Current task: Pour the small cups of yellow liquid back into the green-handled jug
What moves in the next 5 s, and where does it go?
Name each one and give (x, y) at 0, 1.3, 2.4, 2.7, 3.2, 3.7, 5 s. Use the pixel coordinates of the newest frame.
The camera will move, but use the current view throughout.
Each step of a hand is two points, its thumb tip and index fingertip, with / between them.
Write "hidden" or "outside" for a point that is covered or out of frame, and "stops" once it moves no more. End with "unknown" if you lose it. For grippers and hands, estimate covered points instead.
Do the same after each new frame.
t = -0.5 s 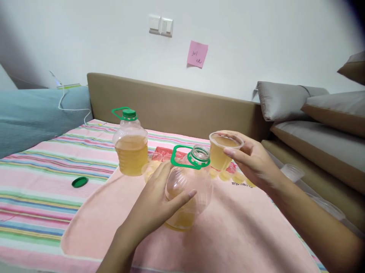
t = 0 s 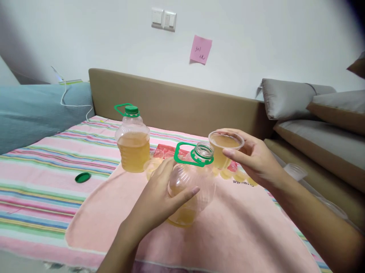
small clear plastic cup: (224, 149) (226, 144) (225, 143) (225, 142) (224, 141) stops
right hand: (219, 150)/(217, 134) (218, 154)/(216, 132) (217, 155)/(216, 131) (219, 157)/(215, 129) (219, 157)/(215, 129) (220, 159)/(213, 129) (222, 160)/(211, 130)

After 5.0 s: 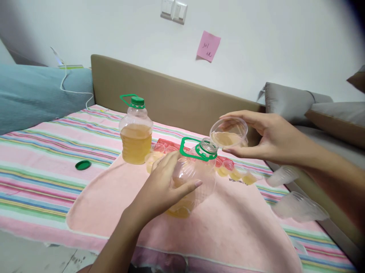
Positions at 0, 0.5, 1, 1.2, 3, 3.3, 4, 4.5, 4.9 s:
small clear plastic cup: (229, 136) (229, 135) (229, 134) (229, 134) (223, 128) (223, 129) (229, 118) (220, 121) (216, 119)
left hand: (201, 178)/(188, 167) (202, 179)/(189, 165) (201, 179)/(190, 162) (201, 179)/(189, 163) (228, 138)/(193, 106) (230, 137)/(196, 105) (222, 134)/(188, 110) (219, 138)/(187, 115) (219, 135)/(185, 112)
right hand: (227, 155)/(218, 126) (227, 154)/(217, 126) (226, 153)/(215, 129) (224, 153)/(214, 128) (213, 142)/(204, 124) (212, 146)/(203, 128) (271, 98)/(268, 99) (252, 103)/(253, 94) (299, 105)/(273, 104)

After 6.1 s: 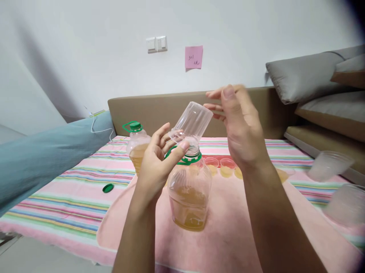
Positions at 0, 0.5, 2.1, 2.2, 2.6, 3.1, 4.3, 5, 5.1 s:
left hand: (188, 141)/(172, 124) (186, 140)/(172, 125) (185, 142)/(169, 127) (185, 142)/(168, 127) (184, 141)/(168, 126) (185, 141)/(169, 127) (188, 170)/(166, 137) (190, 173)/(171, 146) (189, 173)/(171, 147)
right hand: (225, 86)/(214, 102) (234, 84)/(219, 94) (220, 97)/(215, 90) (220, 97)/(208, 92) (218, 100)/(201, 94) (206, 108)/(198, 97) (204, 112)/(210, 104) (209, 110)/(209, 113) (211, 110)/(211, 113)

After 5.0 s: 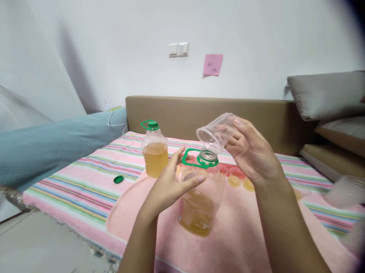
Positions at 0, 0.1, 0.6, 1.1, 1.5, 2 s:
left hand: (206, 175)/(187, 147) (206, 175)/(187, 147) (210, 177)/(195, 153) stops
right hand: (235, 118)/(231, 120) (237, 117)/(233, 120) (240, 118)/(236, 117) (236, 116)/(230, 113) (224, 121)/(222, 113) (230, 119)/(232, 108)

